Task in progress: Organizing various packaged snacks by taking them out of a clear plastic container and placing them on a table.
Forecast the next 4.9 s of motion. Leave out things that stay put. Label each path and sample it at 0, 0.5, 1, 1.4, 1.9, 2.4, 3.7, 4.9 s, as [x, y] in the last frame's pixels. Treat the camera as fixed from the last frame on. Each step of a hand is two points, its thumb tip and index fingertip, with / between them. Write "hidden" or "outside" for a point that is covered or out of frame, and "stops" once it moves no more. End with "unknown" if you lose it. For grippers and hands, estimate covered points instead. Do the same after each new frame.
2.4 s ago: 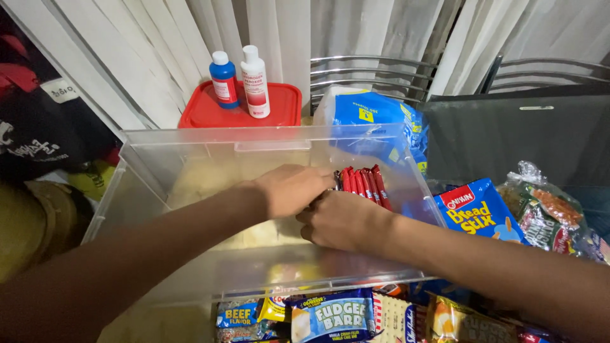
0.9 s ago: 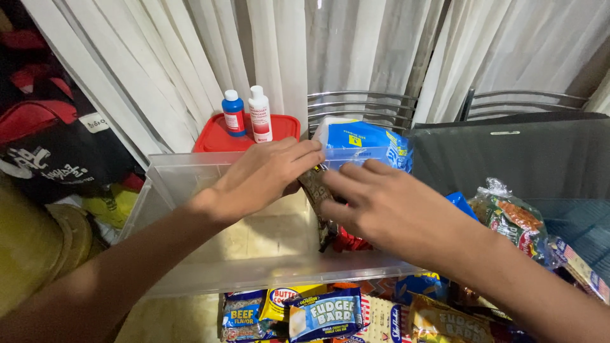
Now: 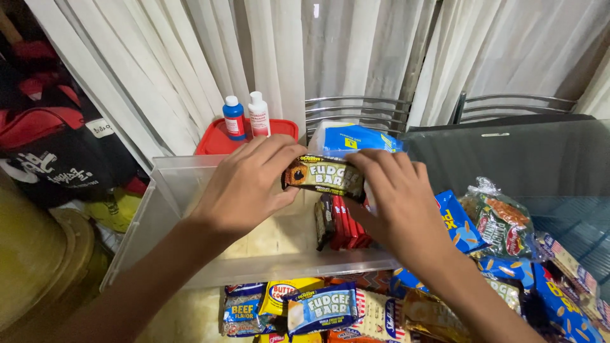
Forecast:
brown Fudgee Barr chocolate pack: [324, 176] [341, 181] [356, 194] [394, 211] [477, 246] [505, 263] [485, 261] [485, 261]
left hand: [295, 191]/[300, 151] [315, 207]/[313, 157] [323, 218]/[312, 181] [360, 238]/[346, 204] [441, 267]/[435, 231] [481, 282]/[477, 263] [389, 222]/[389, 200] [304, 208]/[317, 198]
right hand: [351, 207]/[351, 154] [367, 202]/[372, 153] [387, 223]/[409, 173] [427, 237]/[454, 192] [511, 276]/[535, 242] [528, 289]/[543, 260] [485, 266]/[496, 222] [317, 233]/[313, 234]

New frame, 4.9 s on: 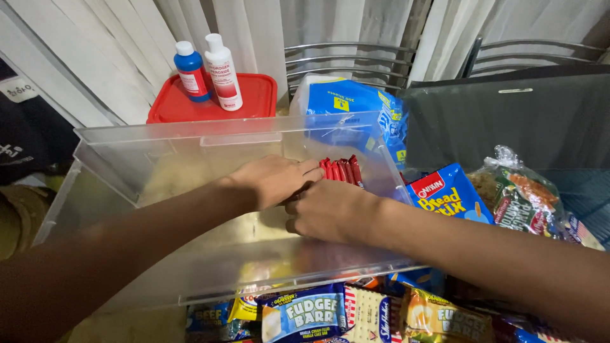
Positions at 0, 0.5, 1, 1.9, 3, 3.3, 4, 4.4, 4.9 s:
brown Fudgee Barr chocolate pack: hidden hidden [299, 178] [316, 162] [325, 197] [340, 200] [525, 231] [585, 251] [568, 256]
left hand: [294, 193]/[310, 180] [290, 198]/[308, 187] [290, 198]/[315, 162] [290, 193]/[296, 135] [292, 248]/[256, 183] [314, 254]/[284, 187] [532, 286]/[534, 208] [605, 293]/[602, 230] outside/[598, 238]
right hand: [312, 226]/[306, 226] [310, 224]/[310, 222] [314, 229]/[299, 215] [357, 213]/[356, 138] [377, 241]/[398, 176] [397, 250]/[428, 183] [601, 297]/outside outside outside

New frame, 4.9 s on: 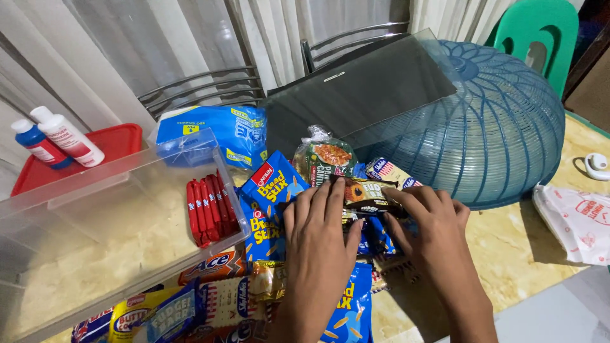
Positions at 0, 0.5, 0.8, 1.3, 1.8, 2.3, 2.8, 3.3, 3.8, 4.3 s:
red Tiger biscuit pack: [193, 212] [193, 212] [193, 212] [193, 212] [193, 212] [193, 212] [180, 200] [176, 205] [146, 200] [102, 205]
left hand: [362, 222]/[339, 180] [360, 223]/[336, 182] [354, 226]/[330, 185] [234, 209]/[215, 171] [110, 236]/[104, 197] [129, 221]/[140, 190] [146, 232]/[167, 198] [144, 231]/[165, 200] [123, 240]/[143, 191] [77, 220]/[68, 176]
right hand: [388, 219]/[386, 189] [388, 224]/[388, 188] [385, 224]/[384, 187] [327, 232]/[321, 187] [183, 251]/[153, 209] [150, 244]/[126, 222] [177, 247]/[177, 246] [168, 253]/[167, 250] [128, 258]/[120, 247] [91, 279]/[61, 258]

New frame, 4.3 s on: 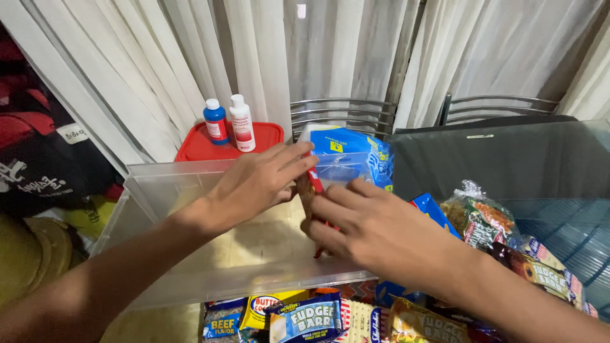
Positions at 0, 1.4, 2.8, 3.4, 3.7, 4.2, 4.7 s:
red Tiger biscuit pack: [309, 189] [335, 178] [486, 231] [479, 239] [484, 238] [478, 235] [478, 235]
left hand: [290, 195]/[312, 159] [302, 211]/[292, 157] [457, 247]/[468, 204] [452, 249]/[461, 217] [454, 244]/[459, 215] [421, 226]/[425, 192] [338, 207]/[344, 181]
right hand: [333, 252]/[321, 226] [374, 204]/[382, 142] [520, 266]/[544, 217] [517, 269]/[523, 237] [516, 270]/[523, 234] [492, 259]/[502, 214] [401, 242]/[396, 197]

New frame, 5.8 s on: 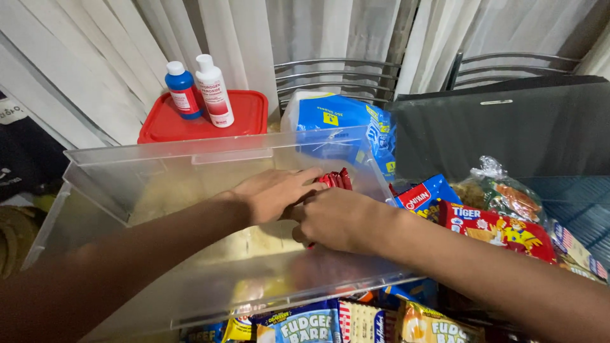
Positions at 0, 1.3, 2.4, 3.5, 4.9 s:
red Tiger biscuit pack: [319, 185] [310, 190] [334, 177] [369, 243] [570, 236]
left hand: [292, 211]/[327, 187] [299, 205]/[320, 163] [295, 233]/[282, 151] [337, 301]/[311, 238] [597, 302]/[582, 237]
right hand: [311, 237]/[307, 239] [338, 273]/[329, 253] [398, 238]/[409, 163] [443, 314]/[485, 244] outside

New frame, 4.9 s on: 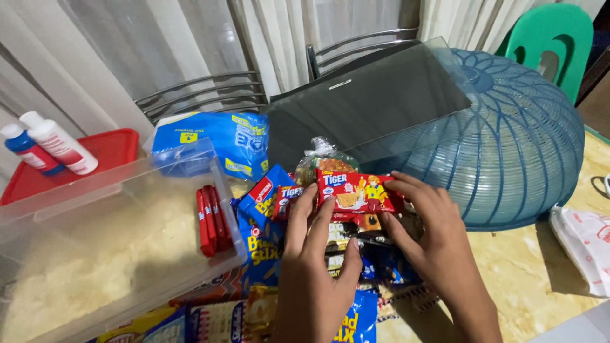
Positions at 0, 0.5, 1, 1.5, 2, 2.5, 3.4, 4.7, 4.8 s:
red Tiger biscuit pack: [205, 222] [205, 222] [205, 222] [205, 222] [205, 222] [205, 222] [199, 214] [157, 192] [152, 188]
left hand: [353, 244]/[330, 196] [359, 236]/[335, 190] [302, 238]/[284, 196] [213, 233]/[210, 209] [163, 236]/[170, 197] [128, 248]/[122, 236] [138, 254]/[141, 244] [126, 215]/[113, 173] [118, 209]/[98, 166]
right hand: [385, 217]/[390, 184] [386, 211]/[385, 181] [381, 211]/[383, 188] [295, 233]/[282, 196] [194, 248]/[157, 208] [191, 265]/[166, 249] [207, 261]/[207, 257] [173, 237]/[151, 224] [169, 238]/[146, 223]

